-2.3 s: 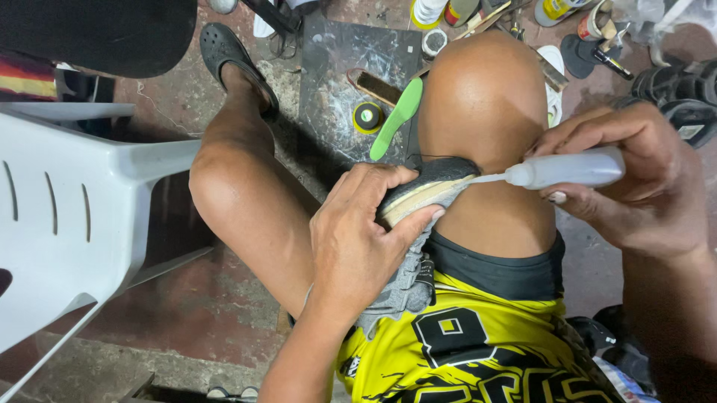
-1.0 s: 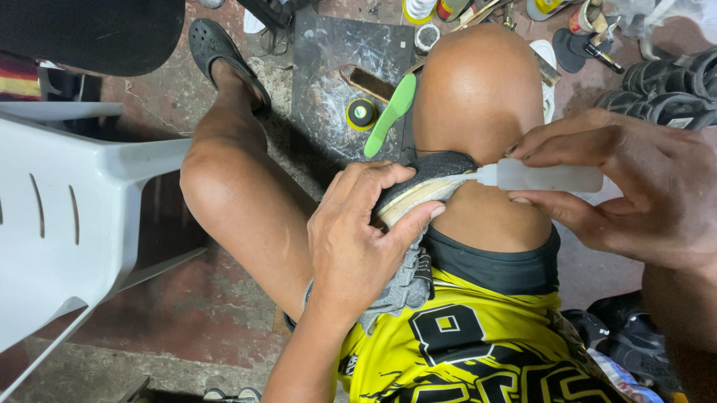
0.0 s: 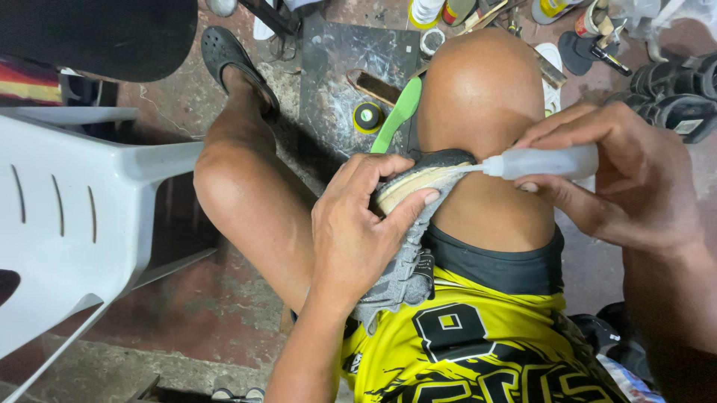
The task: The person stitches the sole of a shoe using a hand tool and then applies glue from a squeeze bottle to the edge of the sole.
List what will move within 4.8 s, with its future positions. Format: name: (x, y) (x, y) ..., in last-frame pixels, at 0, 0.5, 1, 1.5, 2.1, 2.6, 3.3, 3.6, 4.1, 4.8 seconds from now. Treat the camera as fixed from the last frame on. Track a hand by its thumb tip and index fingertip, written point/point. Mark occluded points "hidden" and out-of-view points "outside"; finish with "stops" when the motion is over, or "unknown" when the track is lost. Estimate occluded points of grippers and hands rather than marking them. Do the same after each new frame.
translucent white glue squeeze bottle: (541, 163) (542, 143) (547, 159) (625, 65) (535, 147) (531, 170) (546, 125) (495, 155) (483, 154) (475, 155)
left hand: (429, 194)/(401, 166) (427, 196)/(403, 170) (426, 196)/(402, 169) (424, 199)/(397, 172) (428, 201)/(402, 172) (430, 200)/(402, 170) (434, 199)/(408, 162) (433, 190)/(414, 159) (429, 184)/(410, 160) (427, 185)/(407, 164)
right hand: (535, 186)/(550, 148) (534, 162)/(546, 131) (525, 179)/(550, 140) (603, 77)/(632, 29) (527, 174)/(532, 130) (508, 193)/(525, 147) (527, 150)/(551, 94) (471, 173)/(487, 137) (463, 176)/(456, 135) (455, 175)/(448, 135)

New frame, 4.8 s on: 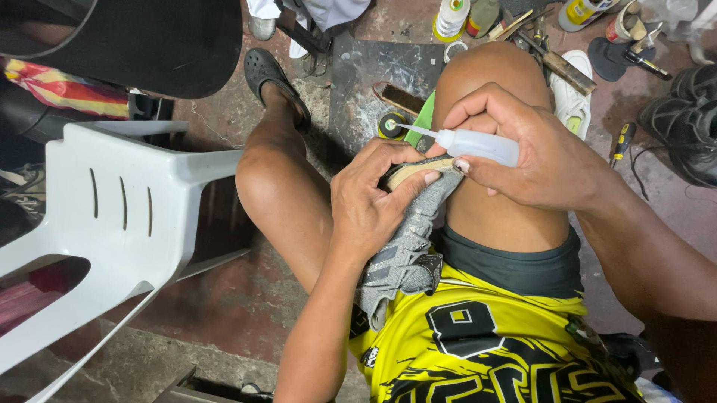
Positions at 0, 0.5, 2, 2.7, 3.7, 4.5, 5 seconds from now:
translucent white glue squeeze bottle: (477, 147) (479, 146) (483, 145) (484, 144) (532, 161) (497, 184) (492, 185)
left hand: (432, 175)/(414, 156) (435, 175)/(417, 155) (429, 178)/(407, 166) (432, 179)/(406, 166) (421, 198)/(396, 176) (426, 196)/(399, 173) (427, 194)/(401, 173)
right hand: (459, 165)/(452, 129) (460, 164)/(450, 126) (467, 163)/(454, 127) (469, 163)/(453, 126) (506, 186)/(510, 144) (477, 203)/(487, 164) (474, 204)/(470, 167)

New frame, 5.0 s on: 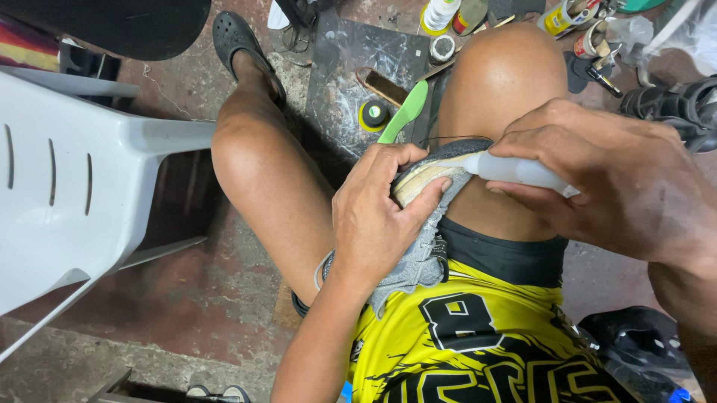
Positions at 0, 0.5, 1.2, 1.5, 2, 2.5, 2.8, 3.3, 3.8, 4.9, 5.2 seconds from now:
gray sneaker with cream and black sole: (423, 228) (423, 227) (426, 218) (425, 216) (426, 216) (426, 216) (427, 216) (425, 221) (407, 222) (408, 206) (403, 197)
translucent white glue squeeze bottle: (519, 171) (526, 170) (518, 120) (499, 127) (498, 124) (496, 125) (497, 125) (502, 122) (520, 122) (509, 116) (508, 105)
left hand: (443, 179)/(417, 155) (444, 178)/(416, 153) (438, 167)/(417, 145) (437, 163)/(421, 145) (438, 163)/(426, 144) (437, 162)/(426, 146) (438, 161)/(425, 147) (438, 177)/(416, 140) (405, 219)/(380, 177) (395, 282)/(381, 200) (358, 262)/(355, 184)
right hand: (496, 191)/(498, 151) (502, 184)/(508, 146) (501, 131)/(518, 103) (484, 144)/(494, 112) (480, 136)/(491, 104) (480, 137)/(490, 104) (480, 138)/(491, 103) (487, 132)/(495, 96) (510, 129)/(518, 104) (500, 121)/(504, 88) (504, 113)/(505, 79)

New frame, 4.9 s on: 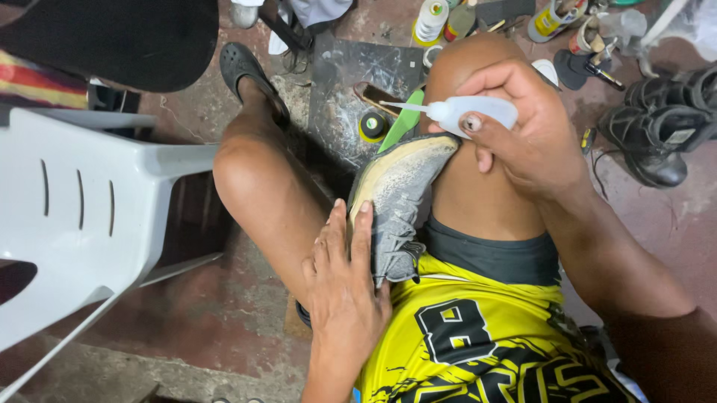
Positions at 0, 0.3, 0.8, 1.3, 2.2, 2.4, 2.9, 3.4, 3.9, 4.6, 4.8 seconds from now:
gray sneaker with cream and black sole: (390, 207) (385, 199) (360, 189) (355, 198) (350, 199) (351, 199) (357, 200) (357, 201) (359, 201) (365, 194) (366, 192)
translucent white glue squeeze bottle: (473, 114) (471, 105) (480, 108) (472, 120) (471, 146) (468, 144) (461, 155) (459, 154) (461, 155) (450, 93) (455, 91)
left hand: (384, 281)/(362, 202) (347, 263)/(336, 188) (353, 239)/(337, 185) (344, 178)/(338, 143) (347, 135)/(354, 124) (349, 136)/(355, 124) (353, 136)/(357, 127) (354, 138)/(358, 128) (354, 139)/(361, 128) (385, 159)/(360, 123) (384, 150)/(365, 124)
right hand: (465, 119)/(466, 89) (467, 112)/(465, 81) (480, 110)/(471, 88) (469, 127)/(467, 102) (444, 161)/(454, 125) (442, 162)/(453, 124) (441, 168)/(445, 130) (440, 170)/(442, 134) (441, 170)/(445, 131) (446, 99)/(454, 67) (447, 96)/(456, 67)

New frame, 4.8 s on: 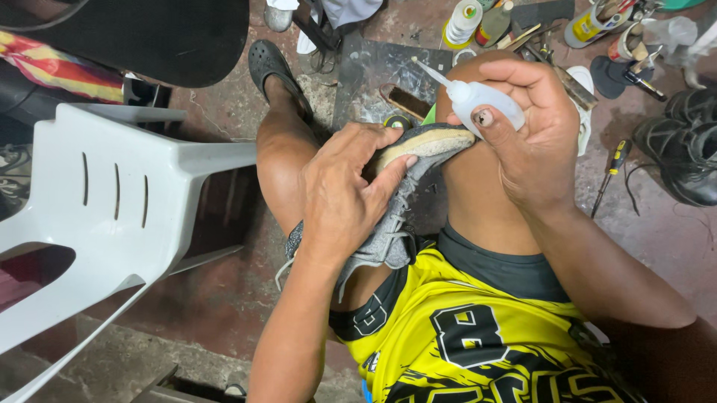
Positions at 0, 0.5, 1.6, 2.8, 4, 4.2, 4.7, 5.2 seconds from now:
gray sneaker with cream and black sole: (390, 201) (392, 196) (400, 196) (364, 213) (357, 207) (361, 216) (355, 242) (348, 239)
translucent white glue squeeze bottle: (485, 106) (481, 113) (482, 116) (483, 113) (474, 125) (482, 128) (511, 166) (497, 187)
left hand: (411, 162)/(392, 135) (409, 156)/(396, 129) (412, 156)/(401, 130) (393, 276)/(382, 270) (404, 235)/(376, 235) (395, 251)/(388, 224) (395, 270)/(393, 249) (402, 257)/(399, 245)
right hand: (477, 111)/(488, 82) (471, 119)/(485, 86) (471, 123)/(486, 85) (479, 117)/(491, 81) (469, 131)/(479, 99) (473, 134)/(484, 103) (496, 179)/(506, 147) (478, 200)/(481, 166)

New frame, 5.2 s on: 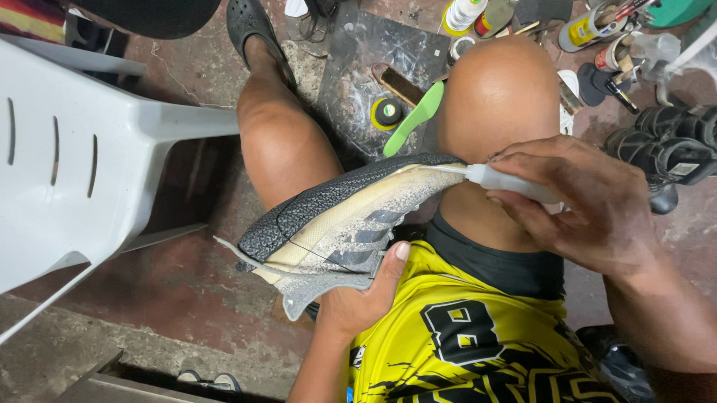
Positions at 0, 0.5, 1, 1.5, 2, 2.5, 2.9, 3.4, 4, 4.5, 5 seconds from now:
gray sneaker with cream and black sole: (343, 227) (344, 225) (344, 223) (344, 223) (344, 223) (345, 220) (347, 216) (349, 215) (347, 216) (345, 209) (321, 119)
translucent white glue squeeze bottle: (515, 184) (505, 183) (498, 179) (494, 177) (494, 177) (502, 175) (549, 139) (528, 167) (499, 175) (541, 129) outside
left hand: (402, 250)/(397, 237) (404, 250)/(399, 237) (403, 249)/(397, 235) (404, 247)/(396, 236) (404, 247)/(397, 234) (401, 243)/(395, 231) (392, 239)/(387, 219) (390, 237)/(383, 218) (393, 238)/(389, 223) (378, 236)/(372, 214) (337, 148)/(320, 110)
right hand: (491, 195)/(502, 159) (480, 201)/(490, 160) (483, 194)/(484, 162) (483, 195)/(481, 163) (483, 195)/(480, 163) (486, 189)/(489, 158) (529, 146)/(536, 116) (502, 183)/(508, 146) (476, 189)/(478, 156) (533, 138)/(531, 102) outside

